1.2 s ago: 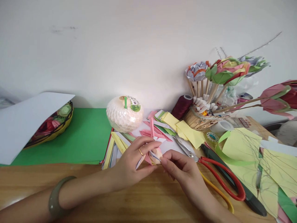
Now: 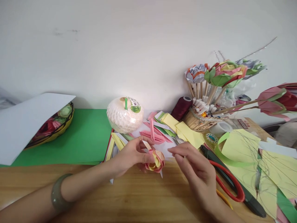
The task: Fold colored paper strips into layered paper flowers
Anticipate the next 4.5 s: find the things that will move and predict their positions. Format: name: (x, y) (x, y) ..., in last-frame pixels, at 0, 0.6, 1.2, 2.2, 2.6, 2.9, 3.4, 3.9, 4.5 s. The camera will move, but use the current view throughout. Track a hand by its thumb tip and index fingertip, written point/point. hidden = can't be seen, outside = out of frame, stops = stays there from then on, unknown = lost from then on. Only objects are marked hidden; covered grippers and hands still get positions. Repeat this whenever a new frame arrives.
pink and yellow paper flower: (155, 161) (156, 168) (155, 166) (155, 177) (154, 176) (154, 176) (154, 176) (156, 174) (155, 181)
left hand: (159, 158)/(152, 147) (160, 159)/(164, 170) (157, 159)/(156, 157) (156, 166)/(155, 162) (158, 163)/(152, 161) (158, 162)/(154, 161) (154, 161)/(151, 160) (153, 162)/(152, 164) (150, 167)/(148, 171)
right hand: (176, 156)/(168, 153) (161, 162)/(158, 162) (162, 164)/(156, 157) (156, 162)/(161, 166) (155, 162)/(158, 166) (155, 162)/(159, 167) (157, 161)/(159, 168) (159, 161)/(160, 165) (158, 167)/(154, 172)

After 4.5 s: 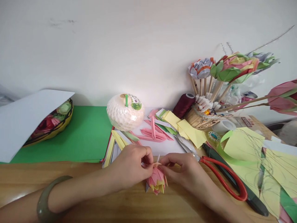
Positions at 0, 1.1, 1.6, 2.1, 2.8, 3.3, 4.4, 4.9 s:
pink and yellow paper flower: (156, 179) (160, 150) (161, 157) (159, 155) (153, 172) (159, 176) (157, 180) (159, 181)
left hand: (151, 165)/(149, 169) (154, 157)/(158, 164) (152, 157)/(153, 163) (152, 144)/(149, 146) (158, 150)/(160, 154) (160, 156)/(160, 156) (159, 161)/(156, 160) (161, 163)/(157, 161)
right hand: (159, 165)/(155, 170) (162, 156)/(164, 164) (166, 151)/(165, 159) (168, 146)/(168, 148) (160, 166)/(156, 161) (160, 155)/(161, 155) (158, 162)/(161, 164) (158, 164)/(163, 166)

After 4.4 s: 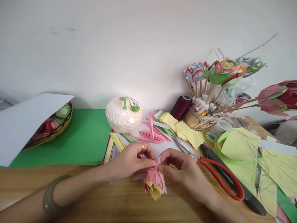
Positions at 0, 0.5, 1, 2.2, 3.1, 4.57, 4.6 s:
pink and yellow paper flower: (155, 181) (156, 182) (156, 183) (156, 178) (159, 154) (156, 167) (156, 168)
left hand: (157, 162)/(154, 162) (159, 164)/(155, 163) (157, 165)/(154, 165) (153, 163)/(155, 166) (150, 155)/(152, 164) (154, 146)/(148, 148) (155, 147)/(149, 149)
right hand: (156, 164)/(159, 165) (156, 165)/(160, 167) (156, 167)/(162, 171) (160, 166)/(160, 173) (169, 158)/(167, 159) (179, 147)/(177, 149) (180, 147)/(177, 147)

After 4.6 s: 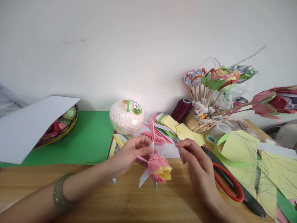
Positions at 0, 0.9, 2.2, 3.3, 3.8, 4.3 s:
pink and yellow paper flower: (158, 167) (154, 198) (158, 180) (154, 177) stops
left hand: (157, 147)/(151, 149) (157, 176)/(159, 178) (163, 165)/(156, 163) (159, 162)/(154, 160) (156, 161)/(155, 158) (157, 163)/(155, 162)
right hand: (181, 147)/(178, 148) (153, 172)/(149, 175) (160, 160)/(164, 162) (157, 161)/(161, 166) (158, 161)/(159, 165) (158, 162)/(157, 168)

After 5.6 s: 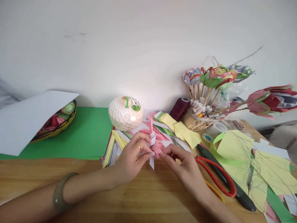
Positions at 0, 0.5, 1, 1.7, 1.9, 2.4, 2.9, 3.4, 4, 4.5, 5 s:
pink and yellow paper flower: (156, 148) (154, 150) (148, 143) (156, 166) (157, 167) (156, 168) (156, 172) (155, 172) (154, 170) (154, 172) (160, 168)
left hand: (149, 152)/(150, 156) (149, 147)/(147, 151) (144, 135)/(139, 138) (152, 151)/(151, 152) (158, 155)/(158, 152) (158, 156)/(155, 154) (157, 159)/(155, 157) (155, 157)/(154, 154) (155, 158)/(153, 156) (153, 157)/(150, 157) (161, 173)/(163, 142)
right hand: (160, 152)/(159, 160) (160, 151)/(160, 159) (167, 147)/(170, 156) (158, 153)/(157, 154) (159, 154)/(158, 155) (160, 156)/(164, 160) (157, 157)/(159, 161) (156, 156)/(159, 159) (156, 157)/(160, 161) (156, 158)/(158, 160) (170, 157)/(165, 159)

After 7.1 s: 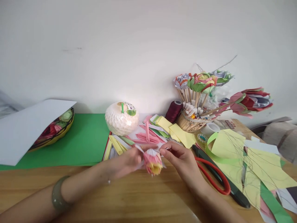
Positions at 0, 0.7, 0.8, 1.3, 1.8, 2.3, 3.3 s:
pink and yellow paper flower: (153, 161) (150, 175) (150, 175) (152, 172) (151, 174) (149, 175) (148, 151)
left hand: (142, 156)/(157, 151) (153, 160)/(155, 162) (153, 162)/(156, 162) (152, 160)/(150, 159) (151, 160)/(148, 156) (150, 161)/(147, 160) (152, 160)/(152, 139)
right hand: (160, 148)/(160, 154) (152, 161)/(149, 159) (152, 161)/(150, 158) (154, 159)/(155, 159) (153, 160)/(156, 163) (153, 160)/(156, 165) (158, 152)/(157, 160)

